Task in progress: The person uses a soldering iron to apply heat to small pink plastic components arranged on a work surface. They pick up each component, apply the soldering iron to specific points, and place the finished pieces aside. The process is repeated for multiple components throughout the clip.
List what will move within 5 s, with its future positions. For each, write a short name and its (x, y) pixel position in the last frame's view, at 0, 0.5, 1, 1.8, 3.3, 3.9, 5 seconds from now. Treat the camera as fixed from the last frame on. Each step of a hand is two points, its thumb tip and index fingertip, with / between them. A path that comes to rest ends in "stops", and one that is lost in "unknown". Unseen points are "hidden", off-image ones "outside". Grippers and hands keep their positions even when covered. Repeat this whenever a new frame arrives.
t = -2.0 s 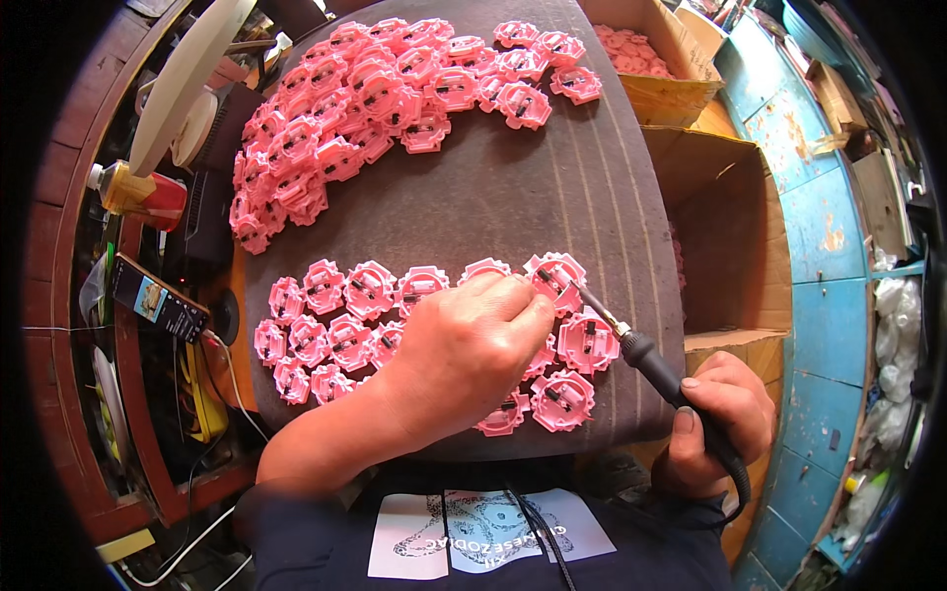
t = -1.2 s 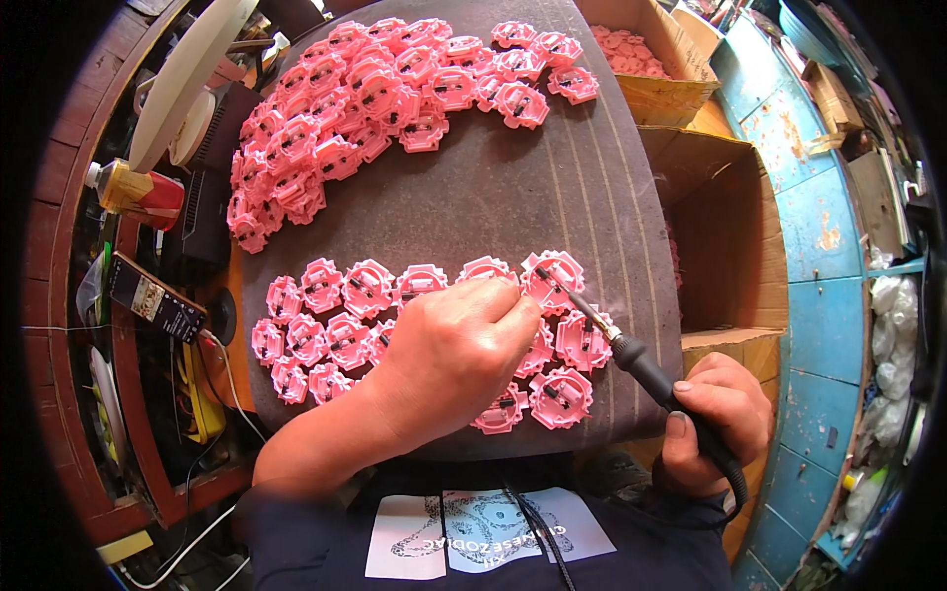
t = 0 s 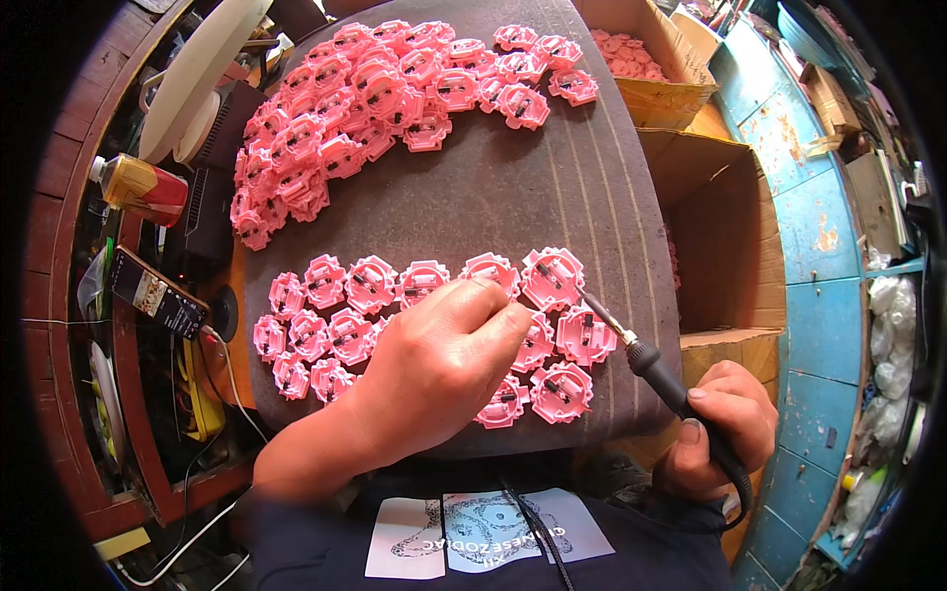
black soldering iron: (645, 359) (640, 366) (620, 349) (657, 387) (658, 392) (663, 394) (657, 408)
thin solder wire: hidden (554, 317) (505, 313) hidden (570, 316) hidden hidden
left hand: (513, 334)/(519, 321) (518, 357)/(534, 337) (500, 353)/(513, 339) (525, 380)/(545, 360) (536, 374)/(561, 350) (540, 375)/(562, 354) (545, 382)/(563, 366)
right hand: (671, 419)/(692, 394) (663, 427)/(690, 400) (649, 406)/(668, 381) (683, 446)/(705, 421) (682, 448)/(704, 426) (684, 451)/(707, 427) (681, 465)/(702, 445)

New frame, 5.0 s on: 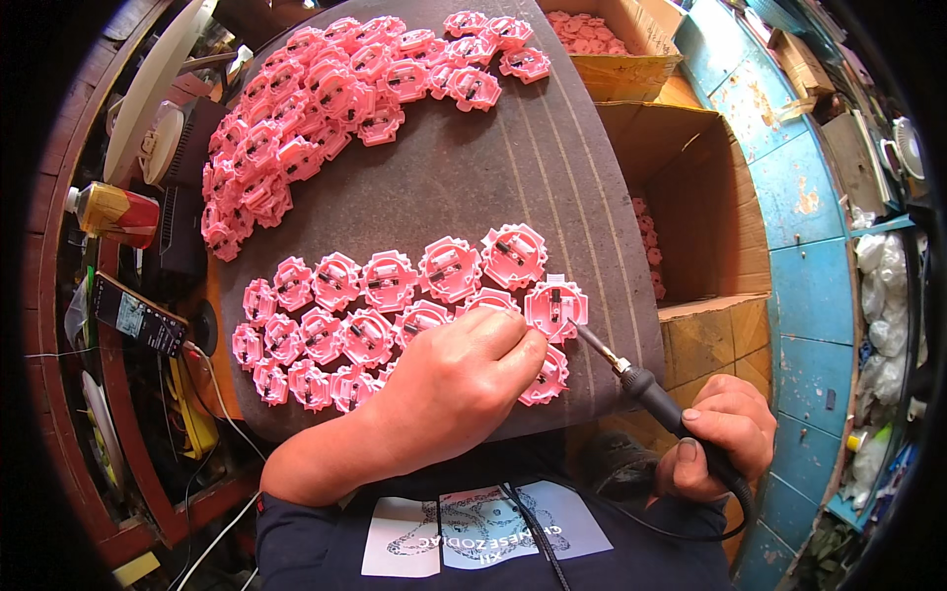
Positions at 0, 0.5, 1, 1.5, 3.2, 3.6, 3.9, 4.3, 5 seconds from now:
black soldering iron: (638, 381) (641, 380) (624, 377) (622, 377) (636, 376) (597, 401) (568, 435) (572, 446) (524, 407)
thin solder wire: hidden hidden hidden hidden (445, 398) (461, 470) (407, 463) (354, 452) (298, 436)
left hand: (519, 364)/(535, 345) (506, 364)/(522, 339) (508, 363)/(520, 343) (511, 358)/(523, 338) (423, 414)/(421, 400) (434, 481)/(434, 474) (473, 488)/(481, 479) (406, 467)/(408, 458) (298, 447)/(292, 445)
right hand: (670, 439)/(689, 416) (673, 441)/(692, 414) (653, 440)/(673, 412) (653, 438)/(674, 411) (670, 441)/(691, 411) (613, 515)/(653, 455) (589, 542)/(625, 485) (596, 562)/(633, 494) (575, 526)/(595, 444)

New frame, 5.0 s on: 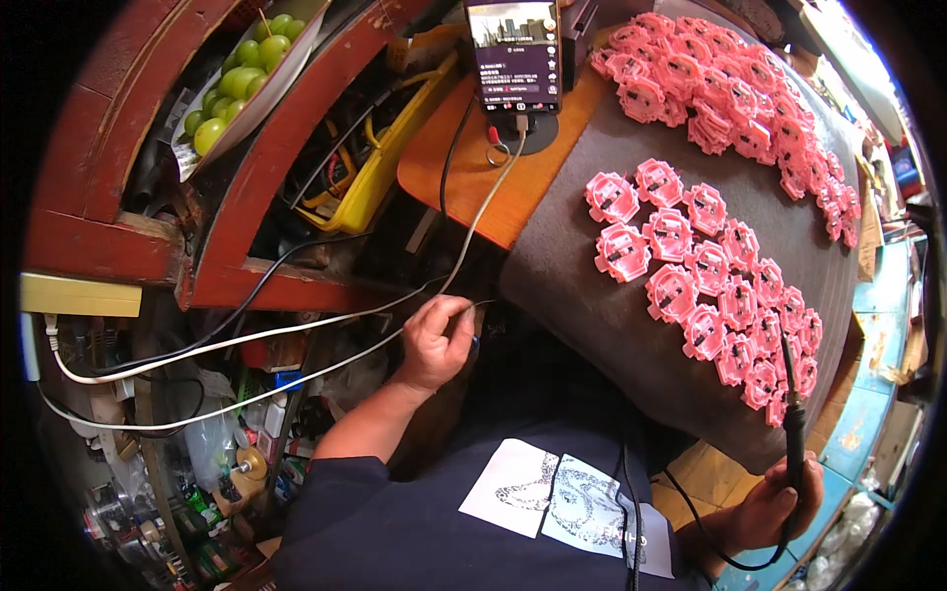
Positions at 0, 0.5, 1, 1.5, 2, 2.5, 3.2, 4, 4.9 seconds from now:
black soldering iron: (795, 418) (783, 419) (777, 413) (760, 390) (780, 398) (829, 406) (815, 397) (809, 399) (802, 413)
left hand: (468, 312)/(467, 306) (486, 279)/(482, 282) (471, 263)/(475, 264) (473, 267)/(473, 277) (454, 285)/(457, 268) (439, 273)/(442, 258) (463, 348)/(458, 325) (739, 428)/(766, 418) (749, 423)/(768, 417)
right hand: (787, 503)/(811, 459) (776, 491)/(797, 468) (768, 491)/(794, 455) (754, 471)/(780, 438) (761, 477)/(792, 449) (790, 455)/(810, 441) (770, 425)/(789, 426) (757, 430)/(785, 433) (748, 442)/(773, 439)

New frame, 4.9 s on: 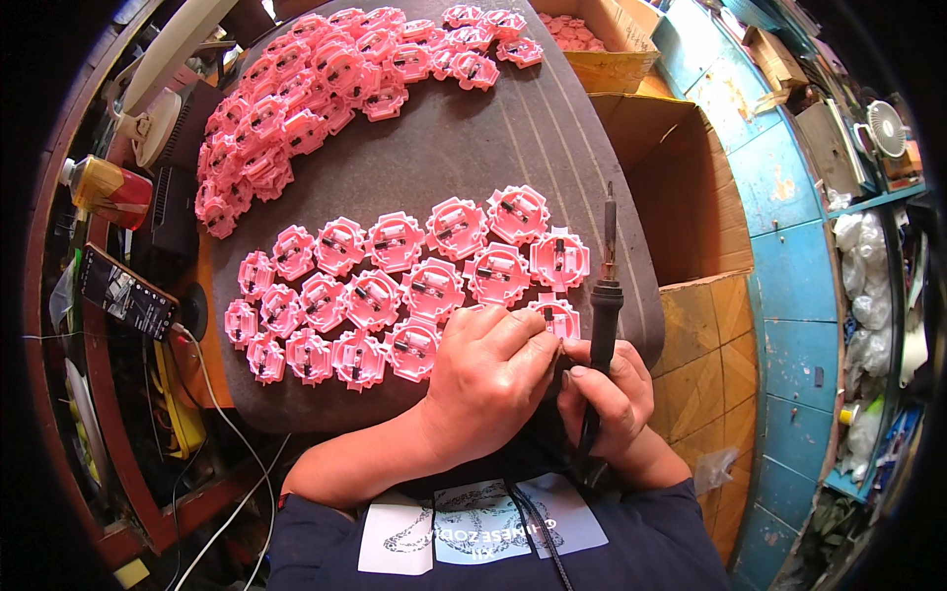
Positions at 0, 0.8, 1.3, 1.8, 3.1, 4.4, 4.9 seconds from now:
black soldering iron: (607, 295) (651, 365) (624, 403) (622, 402) (694, 309) (680, 223) (687, 255)
pink plastic component: (559, 259) (559, 259) (559, 259) (559, 259) (559, 259) (623, 298) (619, 325)
pink plastic component: (552, 321) (545, 322) (546, 322) (547, 322) (548, 323) (547, 322) (565, 285)
left hand: (545, 361)/(555, 343) (533, 356)/(547, 342) (535, 354)/(547, 342) (535, 354)/(547, 342) (537, 353)/(550, 340) (537, 353)/(551, 338) (553, 318)/(566, 305)
right hand: (557, 383)/(570, 369) (665, 473)/(686, 406) (655, 468)/(665, 436) (651, 467)/(664, 435) (683, 415)/(703, 371) (622, 326)/(655, 281) (614, 355)/(660, 317)

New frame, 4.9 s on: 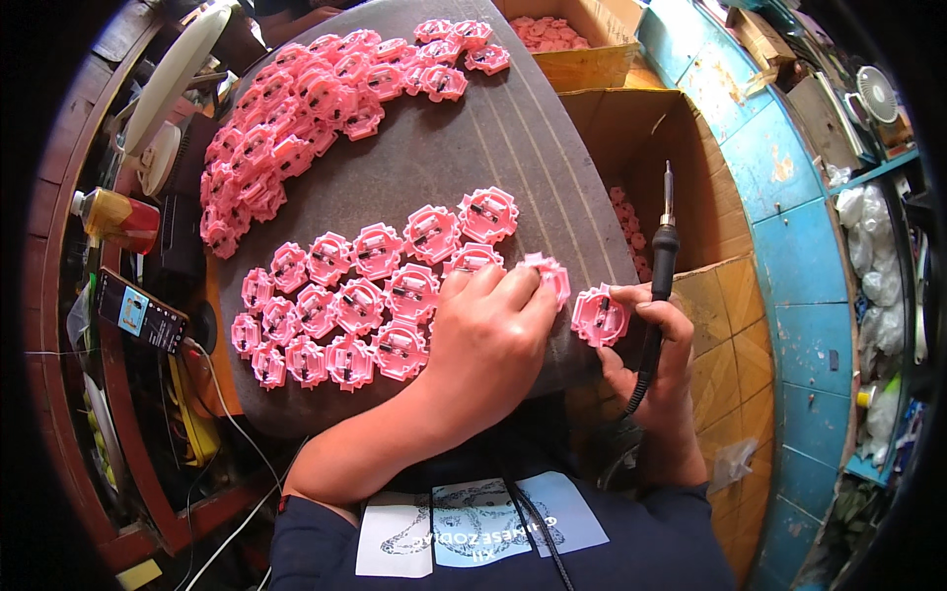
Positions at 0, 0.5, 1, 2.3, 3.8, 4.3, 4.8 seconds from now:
black soldering iron: (666, 241) (611, 261) (605, 267) (628, 310) (604, 399) (666, 290) (617, 267)
pink plastic component: (599, 316) (539, 322) stops
pink plastic component: (543, 281) (545, 260) stops
left hand: (534, 314)/(545, 300) (523, 369)/(545, 334) (530, 372)/(548, 340) (527, 351)/(541, 337) stops
right hand: (600, 348)/(640, 305) (544, 363)/(573, 339) (552, 351)/(572, 345) (619, 443)/(655, 372) (629, 463)/(642, 435) (623, 379)/(637, 363) (538, 358)/(567, 334)

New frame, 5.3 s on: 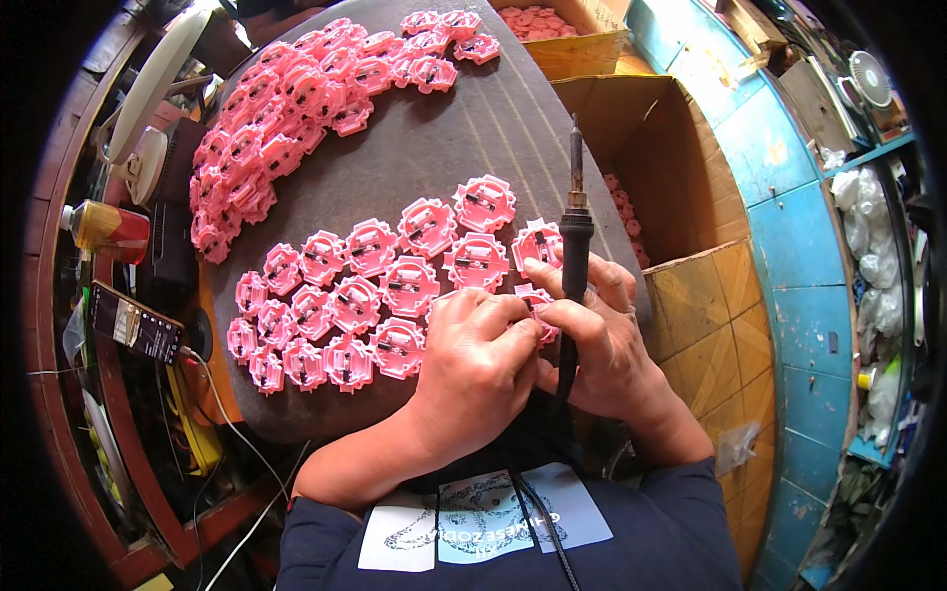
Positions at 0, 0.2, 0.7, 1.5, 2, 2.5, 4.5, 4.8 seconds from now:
black soldering iron: (577, 225) (571, 219) (593, 198) (594, 287) (602, 298) (595, 281) (632, 293) (649, 307)
pink plastic component: (533, 315) (532, 315) (545, 291) (575, 260) stops
pink plastic component: (540, 248) (540, 248) (553, 228) (586, 205) stops
pink plastic component: hidden hidden (462, 321) (509, 329) (509, 325) (507, 320) stops
left hand: (530, 347)/(540, 330) (531, 351)/(538, 331) (469, 349)/(465, 324) (486, 370)/(502, 334) (492, 370)/(502, 336) (499, 366)/(512, 338) (509, 345)/(512, 329) (506, 345)/(510, 332)
right hand: (529, 349)/(538, 299) (528, 341)/(535, 291) (540, 316)/(558, 275) (514, 381)/(544, 368) (520, 379)/(545, 373) (525, 354)/(537, 355) (542, 378)/(569, 368) (608, 466)/(655, 372)

